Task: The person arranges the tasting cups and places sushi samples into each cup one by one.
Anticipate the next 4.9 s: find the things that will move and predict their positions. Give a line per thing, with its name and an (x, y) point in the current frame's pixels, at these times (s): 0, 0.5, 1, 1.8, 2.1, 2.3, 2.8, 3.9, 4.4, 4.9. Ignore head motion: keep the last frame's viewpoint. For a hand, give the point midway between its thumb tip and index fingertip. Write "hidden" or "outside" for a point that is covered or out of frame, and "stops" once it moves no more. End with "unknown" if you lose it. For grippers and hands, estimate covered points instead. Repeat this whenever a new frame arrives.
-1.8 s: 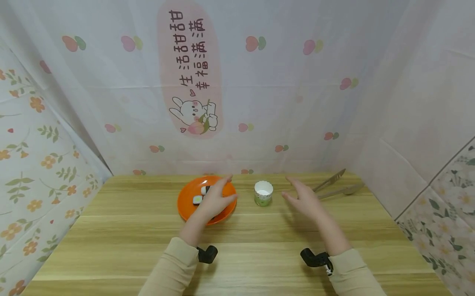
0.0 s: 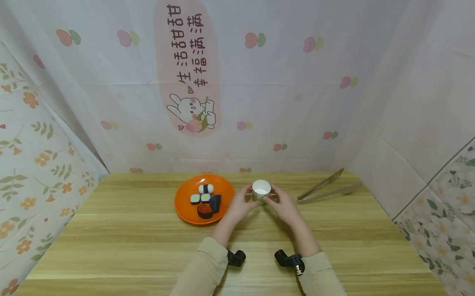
stack of green paper cups: (261, 192) (261, 191) (260, 191) (259, 188) (258, 187) (258, 188) (253, 191) (242, 202) stops
left hand: (259, 193) (260, 194) (260, 193) (260, 191) (258, 191) (257, 192) (254, 195) (244, 205) stops
right hand: (267, 191) (268, 191) (268, 191) (267, 189) (266, 187) (265, 188) (260, 192) (250, 202) (248, 208) (252, 211)

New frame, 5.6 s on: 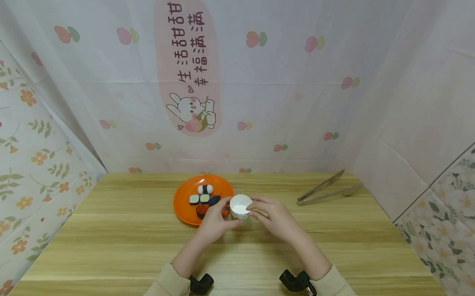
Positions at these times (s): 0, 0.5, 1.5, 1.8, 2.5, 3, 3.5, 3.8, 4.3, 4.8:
red-patterned white paper cup: hidden (240, 203) (253, 184) (253, 187) (253, 194) (253, 197) stops
right hand: (250, 215) (250, 211) (261, 192) (261, 194) (261, 198) (260, 202) (258, 205) (258, 204) (260, 201) (257, 197)

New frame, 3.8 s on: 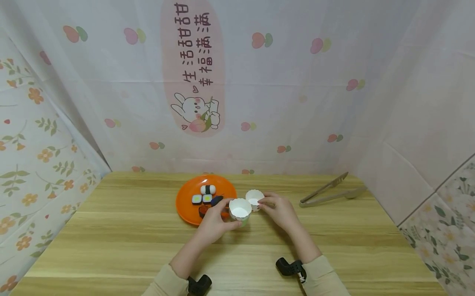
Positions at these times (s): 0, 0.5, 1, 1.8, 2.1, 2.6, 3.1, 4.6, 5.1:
green paper cup: hidden hidden hidden hidden hidden hidden hidden (256, 198) (268, 192)
right hand: (261, 206) (262, 202) (260, 198) (253, 214) (254, 217) (255, 221) (255, 222) (268, 208) (278, 201)

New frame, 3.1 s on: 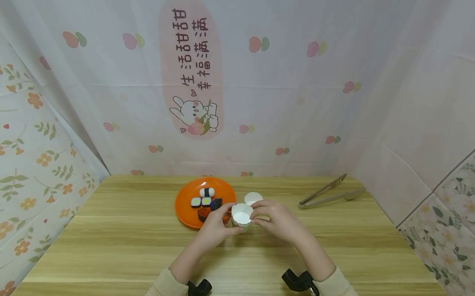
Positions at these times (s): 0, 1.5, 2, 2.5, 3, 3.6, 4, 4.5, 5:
green paper cup: hidden (254, 200) (266, 194) (273, 192) (277, 195) (278, 200) stops
right hand: (254, 224) (267, 210) (276, 203) (282, 201) (285, 203) (285, 207) stops

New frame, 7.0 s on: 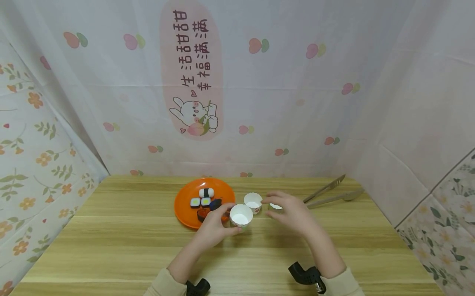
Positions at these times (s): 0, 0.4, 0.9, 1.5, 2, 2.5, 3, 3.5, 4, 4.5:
pale patterned paper cup: hidden hidden hidden hidden hidden (242, 216) (243, 215) (246, 212) (249, 206) (254, 206)
right hand: (266, 209) (258, 217) (253, 223) (253, 226) (254, 226) (254, 227) (255, 225) (257, 222) (261, 217) (266, 215)

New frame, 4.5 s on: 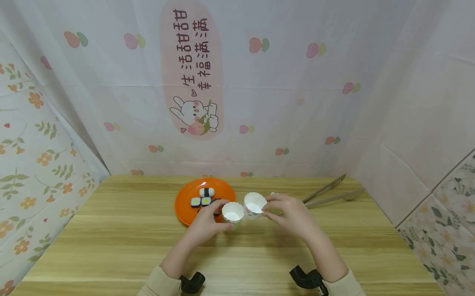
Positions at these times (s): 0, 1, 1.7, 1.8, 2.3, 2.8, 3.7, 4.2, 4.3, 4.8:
stack of green paper cups: (233, 214) (229, 211) (230, 211) (230, 211) (231, 212) (231, 213) (235, 218) (237, 224) stops
pale patterned paper cup: (255, 206) (257, 220) (254, 223) stops
left hand: (236, 216) (232, 213) (232, 213) (232, 213) (232, 213) (233, 214) (237, 220) (240, 226) stops
right hand: (266, 215) (267, 227) (264, 230) (264, 231) (263, 230) (263, 229) (257, 224) (252, 229) (251, 231) (250, 236)

